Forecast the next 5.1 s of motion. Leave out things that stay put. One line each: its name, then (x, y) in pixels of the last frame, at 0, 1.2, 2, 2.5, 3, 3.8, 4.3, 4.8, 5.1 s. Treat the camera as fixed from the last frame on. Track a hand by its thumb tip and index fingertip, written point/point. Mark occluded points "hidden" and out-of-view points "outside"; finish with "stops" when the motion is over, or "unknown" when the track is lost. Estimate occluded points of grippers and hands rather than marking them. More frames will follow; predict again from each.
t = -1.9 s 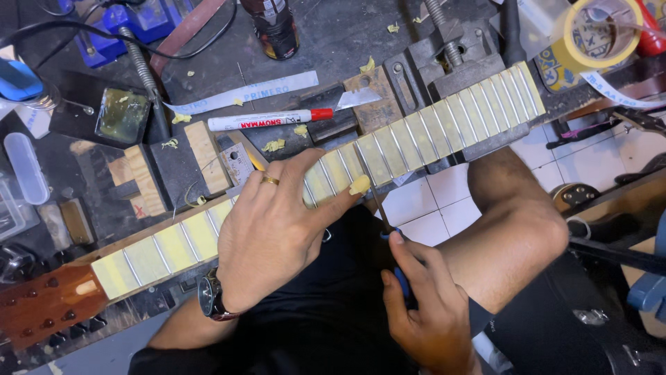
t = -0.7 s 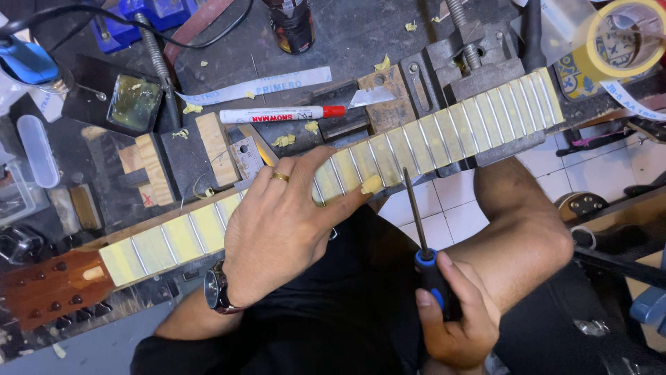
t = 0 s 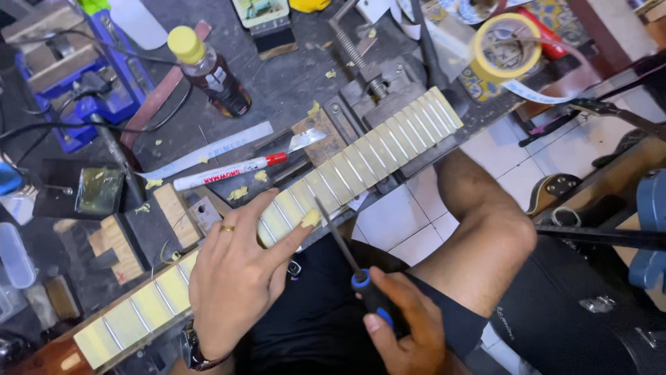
metal file with black and blue handle: (361, 279) (361, 278) (368, 286) (345, 242) (349, 248) (336, 232) (360, 268) (371, 286) (337, 237)
left hand: (283, 242)/(309, 227) (282, 245)/(313, 219) (275, 233)/(310, 224) (276, 235)/(309, 220) (282, 235)/(311, 218) (278, 237)/(312, 218) (274, 237)/(315, 222) (273, 234)/(314, 217) (287, 229)/(311, 220)
right hand: (373, 313)/(380, 270) (370, 313)/(376, 271) (376, 318)/(377, 291) (361, 281)/(347, 250) (363, 289)/(348, 256) (347, 266)/(344, 234) (366, 299)/(364, 278) (375, 312)/(376, 286) (350, 270)/(347, 238)

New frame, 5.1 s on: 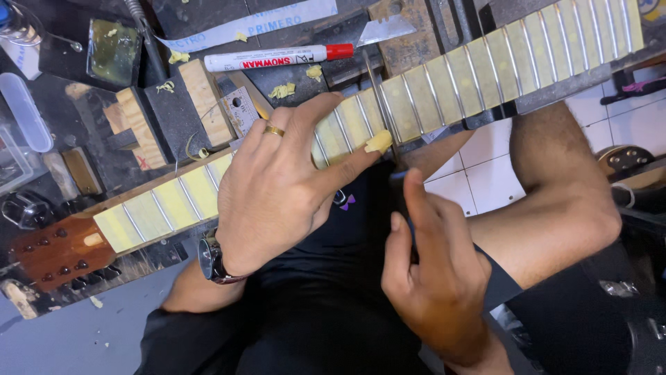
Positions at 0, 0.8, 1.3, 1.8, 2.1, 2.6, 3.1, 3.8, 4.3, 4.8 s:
metal file with black and blue handle: (402, 176) (426, 233) (422, 225) (403, 158) (412, 182) (404, 173) (404, 171) (416, 204) (456, 227) (426, 235)
left hand: (340, 152)/(372, 147) (322, 149)/(380, 140) (332, 153)/(379, 151) (329, 155)/(377, 146) (320, 156)/(373, 143) (320, 169)/(375, 142) (323, 173)/(377, 146) (320, 161)/(377, 134) (342, 155)/(369, 154) (337, 152)/(376, 162)
right hand: (406, 218)/(417, 182) (424, 261)/(437, 230) (427, 262)/(435, 229) (408, 207)/(420, 165) (416, 222)/(426, 185) (409, 231)/(397, 183) (407, 217)/(410, 183) (413, 236)/(424, 202) (469, 262)/(479, 219) (442, 269)/(447, 229)

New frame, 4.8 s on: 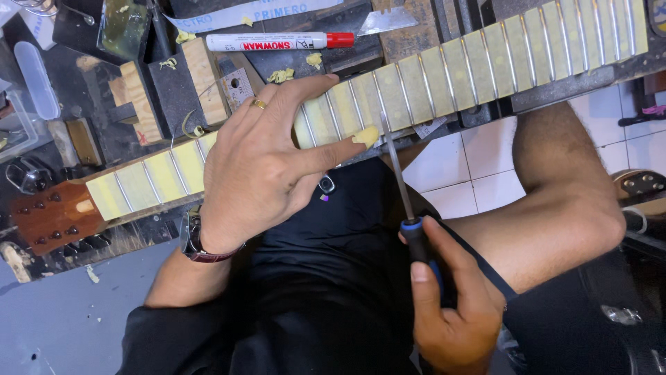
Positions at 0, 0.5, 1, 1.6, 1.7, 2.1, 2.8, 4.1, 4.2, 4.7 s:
metal file with black and blue handle: (412, 225) (411, 238) (400, 184) (398, 202) (408, 225) (406, 208) (390, 151) (416, 223) (405, 177) (415, 192)
left hand: (325, 132)/(365, 145) (310, 136)/(365, 131) (309, 137)/(364, 130) (313, 138)/(363, 130) (306, 136)/(366, 127) (309, 143)/(369, 124) (314, 142)/(368, 126) (318, 129)/(370, 126) (315, 139)/(371, 129) (322, 126)/(369, 135)
right hand: (425, 261)/(435, 221) (415, 253)/(400, 235) (400, 219)/(399, 189) (393, 239)/(399, 207) (400, 255)/(406, 227) (402, 240)/(409, 208) (395, 195)/(403, 153) (432, 238)/(425, 204) (426, 212)/(420, 174) (434, 230)/(434, 184)

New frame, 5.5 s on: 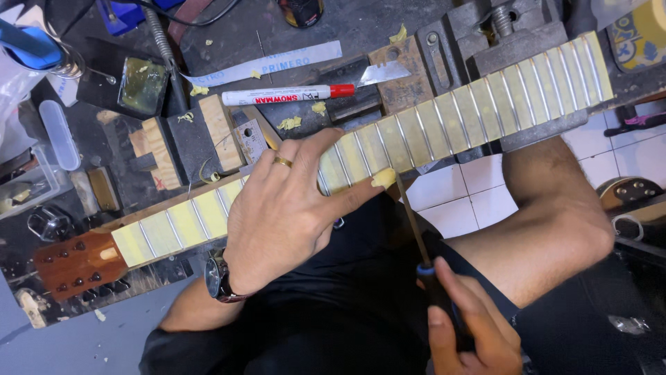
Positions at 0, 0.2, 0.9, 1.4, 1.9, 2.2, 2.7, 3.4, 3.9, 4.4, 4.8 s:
metal file with black and blue handle: (428, 270) (415, 230) (415, 244) (425, 232) (405, 198) (417, 245) (408, 212) (423, 250) (426, 267) (427, 272) (416, 216)
right hand: (430, 292)/(432, 250) (425, 265)/(425, 227) (425, 283)/(427, 244) (435, 268)/(440, 226) (417, 242)/(417, 198) (427, 271)/(425, 233) (423, 250)/(420, 209) (429, 286)/(427, 244) (430, 302)/(433, 261) (433, 300)/(433, 261) (421, 253)/(425, 211)

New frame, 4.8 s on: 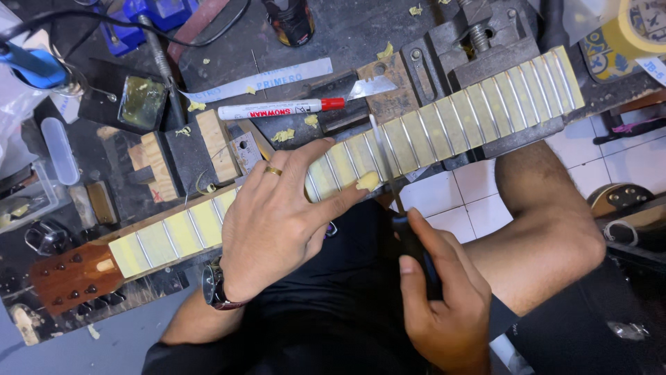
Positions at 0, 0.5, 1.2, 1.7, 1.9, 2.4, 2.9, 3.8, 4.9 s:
metal file with black and blue handle: (403, 218) (409, 257) (398, 232) (392, 212) (411, 252) (413, 258) (409, 255) (415, 267) (412, 277)
right hand: (408, 254)/(411, 213) (423, 297)/(424, 253) (410, 267)/(408, 226) (407, 250)/(402, 207) (420, 287)/(414, 243) (423, 291)/(417, 250) (419, 294)/(420, 253) (426, 302)/(431, 262) (410, 306)/(410, 282)

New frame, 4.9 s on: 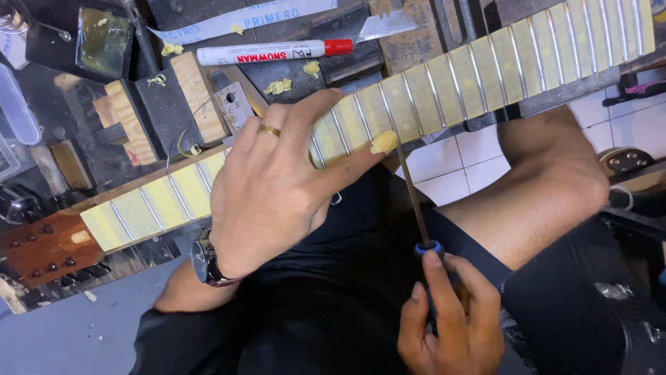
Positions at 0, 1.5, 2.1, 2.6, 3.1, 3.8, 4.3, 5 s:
metal file with black and blue handle: (429, 249) (404, 166) (421, 224) (416, 202) (446, 194) (529, 223) (503, 242) (474, 244)
left hand: (326, 142)/(377, 140) (330, 148)/(364, 139) (329, 147)/(374, 144) (330, 147)/(375, 137) (323, 152)/(369, 140) (329, 149)/(369, 140) (341, 160)/(353, 122) (355, 159)/(373, 118)
right hand: (425, 280)/(427, 255) (413, 212)/(416, 169) (427, 265)/(433, 229) (424, 242)/(428, 202) (448, 235)/(461, 193) (528, 260)/(556, 235) (499, 274)/(526, 247) (472, 274)/(495, 243)

